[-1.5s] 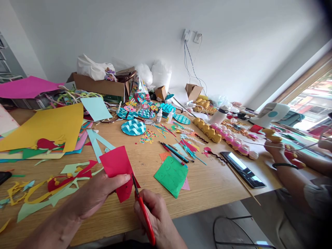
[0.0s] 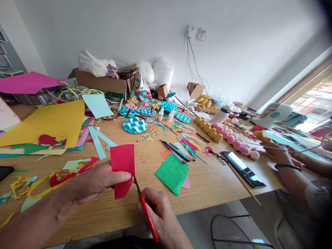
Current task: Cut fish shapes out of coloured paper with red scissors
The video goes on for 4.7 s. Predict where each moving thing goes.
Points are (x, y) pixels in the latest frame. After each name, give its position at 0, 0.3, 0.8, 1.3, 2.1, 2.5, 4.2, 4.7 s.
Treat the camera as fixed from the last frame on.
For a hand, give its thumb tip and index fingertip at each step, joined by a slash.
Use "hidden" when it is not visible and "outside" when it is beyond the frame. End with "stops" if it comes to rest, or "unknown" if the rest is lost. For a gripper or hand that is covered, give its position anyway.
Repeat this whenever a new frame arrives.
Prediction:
red paper with fish outline: (123, 169) (124, 169) (124, 167) (126, 169) (128, 170) (127, 170) (126, 172) (129, 173)
left hand: (133, 178)/(135, 181) (137, 176)/(138, 178) (136, 176)/(135, 179) (140, 172)/(132, 187) (140, 173)/(133, 192) (139, 174)/(132, 193) (137, 177)/(133, 187) (140, 178)/(132, 193)

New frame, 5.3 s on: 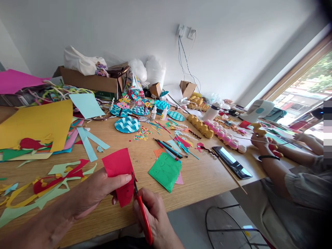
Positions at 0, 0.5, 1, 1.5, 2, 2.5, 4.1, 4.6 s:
red-handled scissors: (141, 210) (142, 210) (141, 210) (141, 211) (143, 210) (141, 197) (134, 180) (135, 183)
red paper with fish outline: (120, 173) (122, 174) (121, 174) (122, 176) (123, 175) (123, 166) (115, 160) (115, 163)
left hand: (132, 174)/(127, 193) (132, 174)/(127, 190) (131, 176)/(125, 184) (132, 179)/(126, 184) (133, 178)/(126, 182) (133, 164)/(130, 168) (121, 150)/(121, 155) (121, 153)/(120, 159)
right hand: (132, 198)/(137, 214) (132, 199)/(137, 214) (131, 200)/(139, 216) (131, 204)/(141, 218) (134, 201)/(143, 216) (133, 190)/(140, 200) (126, 173)/(136, 184) (126, 177)/(136, 186)

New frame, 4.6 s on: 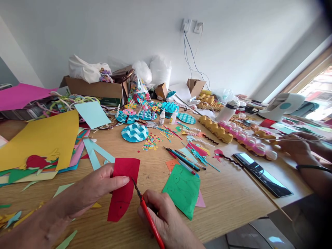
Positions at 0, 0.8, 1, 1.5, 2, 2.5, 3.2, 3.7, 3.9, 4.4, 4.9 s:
red-handled scissors: (148, 214) (148, 219) (148, 218) (149, 217) (148, 217) (148, 216) (147, 217) (147, 217) (147, 217) (147, 217) (147, 221)
red paper with fish outline: (123, 189) (121, 192) (122, 192) (125, 191) (125, 191) (125, 190) (124, 191) (124, 194) (124, 194) (125, 194) (123, 199)
left hand: (130, 176)/(128, 183) (131, 181)/(128, 186) (131, 182)/(128, 185) (133, 181)/(128, 190) (134, 180)/(130, 187) (134, 180)/(130, 187) (133, 178)/(132, 181) (134, 180)/(136, 178) (134, 181)/(134, 183) (134, 180)/(136, 182) (134, 179)/(135, 178)
right hand: (137, 205)/(149, 218) (137, 208)/(149, 222) (137, 211)/(148, 225) (138, 210)/(150, 222) (138, 208)/(152, 221) (138, 209)/(151, 221) (138, 209)/(152, 221) (138, 211)/(151, 222) (139, 211)/(152, 222) (139, 211)/(152, 222) (137, 214)/(147, 226)

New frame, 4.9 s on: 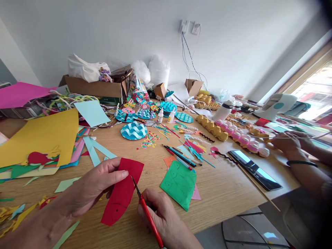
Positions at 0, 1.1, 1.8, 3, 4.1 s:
red-handled scissors: (146, 211) outside outside outside outside
red paper with fish outline: (123, 190) (143, 198) (141, 199) (142, 201) (144, 204)
left hand: (133, 171)/(135, 171) (143, 185)/(139, 176) (141, 186)/(140, 182) (137, 186)/(132, 176) (136, 186)/(131, 174)
right hand: (136, 204)/(146, 215) (139, 210)/(125, 230) (141, 215)/(132, 222) (130, 217)/(127, 223) (130, 218)/(126, 226)

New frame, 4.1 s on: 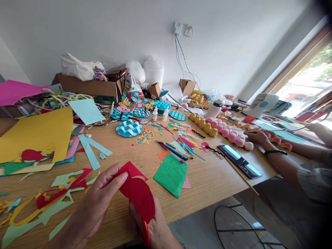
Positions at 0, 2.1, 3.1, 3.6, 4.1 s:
red-handled scissors: (145, 230) (137, 183) (139, 170) (153, 163) (142, 168)
red paper with fish outline: (137, 190) (143, 205) (117, 210) (110, 182) hidden
left hand: (130, 174)/(126, 165) (138, 180)/(140, 175) (125, 187)/(114, 196) (121, 184)/(124, 183) unknown
right hand: (124, 202)/(121, 211) (130, 193)/(129, 206) (122, 186)/(133, 176) (137, 165)/(144, 160) (122, 168)/(133, 165)

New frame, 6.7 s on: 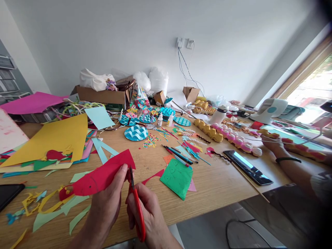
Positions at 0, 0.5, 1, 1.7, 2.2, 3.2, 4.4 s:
red-handled scissors: (136, 204) (137, 205) (139, 206) (138, 208) (140, 209) (141, 212) (141, 213)
red paper with fish outline: (104, 175) (105, 176) (105, 174) (105, 171) (108, 170) (112, 170) (115, 170)
right hand: (125, 190)/(130, 207) (128, 193)/(131, 209) (127, 194)/(132, 210) (130, 194)/(136, 214) (131, 196)/(136, 215) (131, 203)/(138, 218) (133, 202)/(140, 220)

